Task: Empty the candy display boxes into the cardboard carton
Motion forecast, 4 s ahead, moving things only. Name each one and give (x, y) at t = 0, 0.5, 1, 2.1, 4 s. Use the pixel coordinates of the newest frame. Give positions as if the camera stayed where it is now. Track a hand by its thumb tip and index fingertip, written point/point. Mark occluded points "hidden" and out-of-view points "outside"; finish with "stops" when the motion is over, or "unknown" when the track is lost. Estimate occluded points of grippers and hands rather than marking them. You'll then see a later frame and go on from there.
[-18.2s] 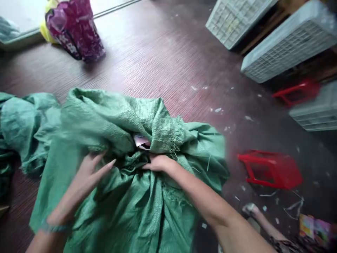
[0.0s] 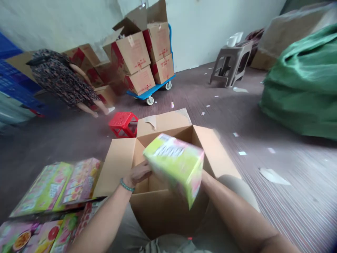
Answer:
lime-green guava candy display box: (175, 165) (166, 156) (162, 150) (160, 141) hidden
red-pink grapefruit candy display box: (87, 219) (87, 219) (87, 219) (87, 219) (84, 226)
left hand: (160, 154)/(163, 153) (152, 139)/(156, 145) (142, 143)/(155, 142) (130, 143)/(135, 140) (95, 218)/(86, 224)

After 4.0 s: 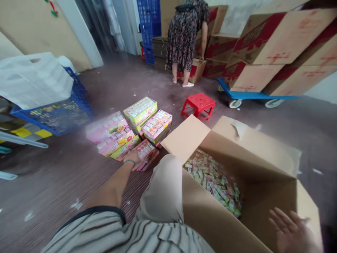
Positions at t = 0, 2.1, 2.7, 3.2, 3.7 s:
red-pink grapefruit candy display box: (143, 153) (235, 207) (285, 194) (240, 160) (280, 167)
right hand: (299, 211)/(285, 203) (249, 208)/(248, 219) (302, 178)/(297, 187) (290, 176)/(281, 184) (286, 183)/(289, 169)

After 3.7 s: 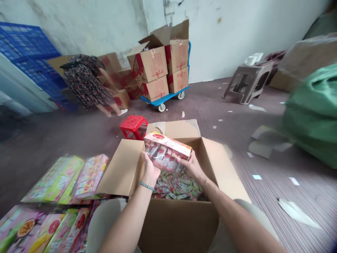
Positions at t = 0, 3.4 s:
pink and yellow candy display box: (91, 176) (86, 162)
left hand: (141, 151)/(153, 146) (89, 165)/(80, 166)
right hand: (176, 160)/(183, 144) (180, 152)/(181, 152)

